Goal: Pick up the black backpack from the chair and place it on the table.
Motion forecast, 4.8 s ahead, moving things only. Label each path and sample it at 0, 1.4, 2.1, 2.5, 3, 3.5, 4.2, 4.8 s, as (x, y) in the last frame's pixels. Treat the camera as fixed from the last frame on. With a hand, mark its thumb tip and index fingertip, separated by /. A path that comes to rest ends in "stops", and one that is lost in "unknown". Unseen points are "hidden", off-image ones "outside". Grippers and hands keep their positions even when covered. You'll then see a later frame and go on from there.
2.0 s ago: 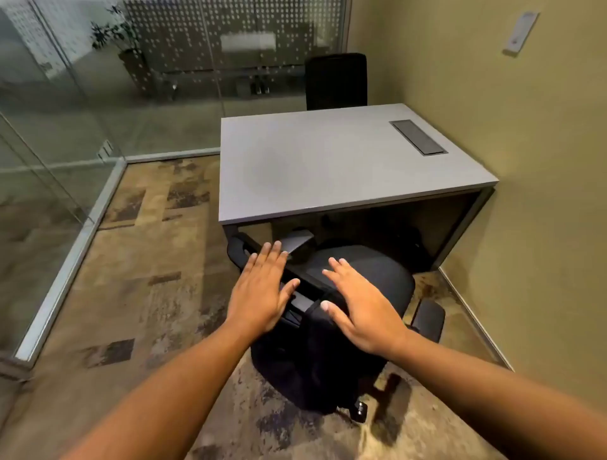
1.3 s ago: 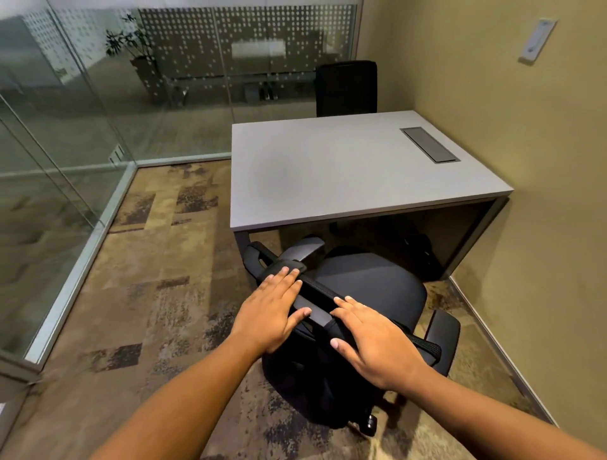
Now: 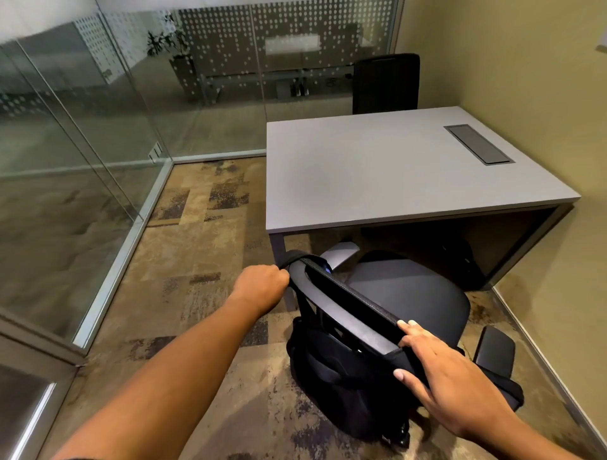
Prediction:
black backpack: (346, 384) (361, 431) outside outside outside outside outside outside
black office chair with armrests: (384, 318) (386, 319) (385, 315) (369, 309) stops
left hand: (271, 280)/(272, 282) (290, 407)/(302, 397) outside outside outside outside outside outside
right hand: (398, 373)/(394, 343) (399, 374)/(397, 341) (543, 438)/(520, 404) outside outside outside outside outside

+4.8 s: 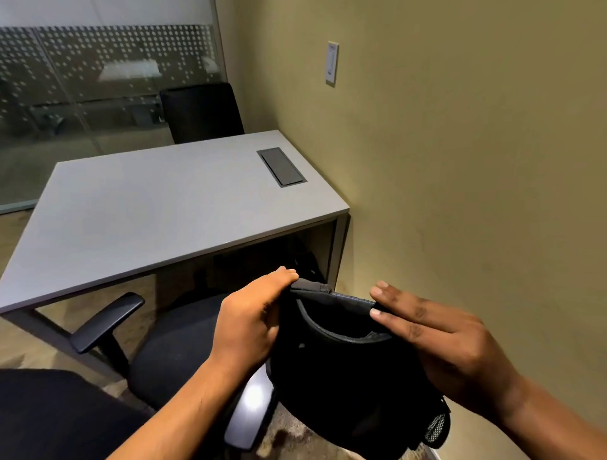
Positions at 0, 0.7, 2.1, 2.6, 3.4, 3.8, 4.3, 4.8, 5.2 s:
black backpack: (356, 370) (365, 233) (317, 129) (318, 141) (331, 150) (331, 151) (331, 148) stops
left hand: (288, 298)/(295, 271) (313, 187)/(328, 161) (285, 97)/(295, 80) (305, 91)/(306, 83) (313, 173)/(297, 170) (313, 176)/(297, 172) (309, 169)/(297, 166) (308, 165)/(295, 164) (307, 164)/(295, 164)
right hand: (400, 321)/(375, 303) (402, 177)/(387, 168) (333, 100)/(326, 92) (338, 100)/(332, 87) (323, 166)/(321, 158) (326, 164)/(319, 156) (323, 162)/(318, 155) stops

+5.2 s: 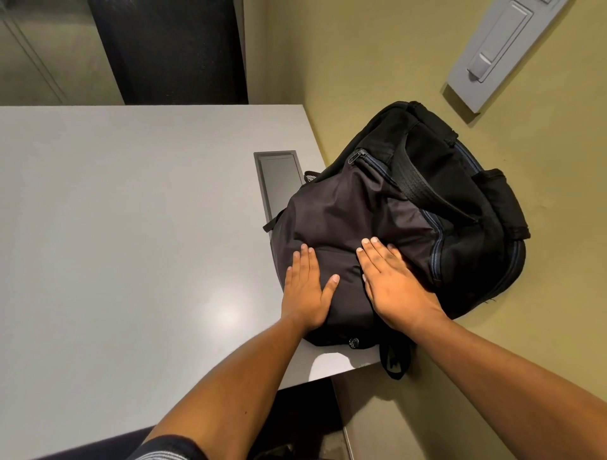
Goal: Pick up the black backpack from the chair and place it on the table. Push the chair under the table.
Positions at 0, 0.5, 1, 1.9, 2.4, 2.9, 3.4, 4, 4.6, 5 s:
black backpack: (394, 226) (389, 232) (368, 228) stops
left hand: (334, 274)/(310, 247) (314, 304)/(282, 275) (355, 440)/(303, 389) outside unknown
right hand: (367, 276)/(363, 249) (364, 305)/(361, 265) outside/(430, 409) outside unknown

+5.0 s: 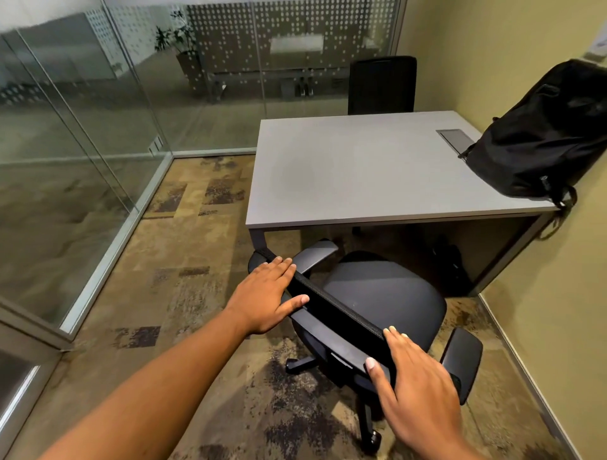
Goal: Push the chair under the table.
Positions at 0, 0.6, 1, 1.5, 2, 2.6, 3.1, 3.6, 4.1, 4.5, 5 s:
black office chair with armrests: (360, 318) (367, 328) (409, 344) (467, 365) (470, 357) (442, 339) (415, 311) (413, 293) (436, 271) (439, 255) (412, 228)
left hand: (305, 295)/(294, 261) (329, 313)/(306, 278) (375, 340)/(334, 302) (440, 370)/(386, 324) (443, 362)/(393, 333) (428, 347)/(382, 316) (413, 316)/(373, 289) (410, 298)/(373, 275) (409, 275)/(377, 261) (402, 251)/(372, 242) (393, 219)/(366, 213)
right hand: (371, 357)/(384, 322) (411, 371)/(412, 339) (478, 385)/(462, 348) (542, 369)/(514, 338) (554, 360)/(533, 331) (534, 344)/(516, 325) (514, 313)/(501, 298) (507, 293)/(495, 284) (502, 271)/(491, 263) (488, 250)/(479, 244) (466, 218)/(460, 215)

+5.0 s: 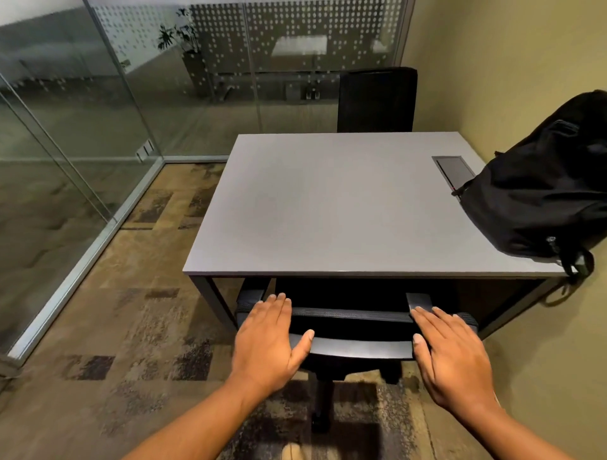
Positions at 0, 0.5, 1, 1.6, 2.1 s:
black office chair with armrests: (341, 337) (339, 306) (354, 290) (362, 276) (363, 276)
left hand: (310, 327)/(288, 302) (314, 298)/(294, 277) (323, 274)/(302, 256) (326, 257)/(305, 244) (324, 256)/(304, 246)
right hand: (416, 334)/(415, 317) (414, 303)/(412, 291) (415, 275)/(413, 269) (415, 258)/(411, 253) (414, 256)/(411, 251)

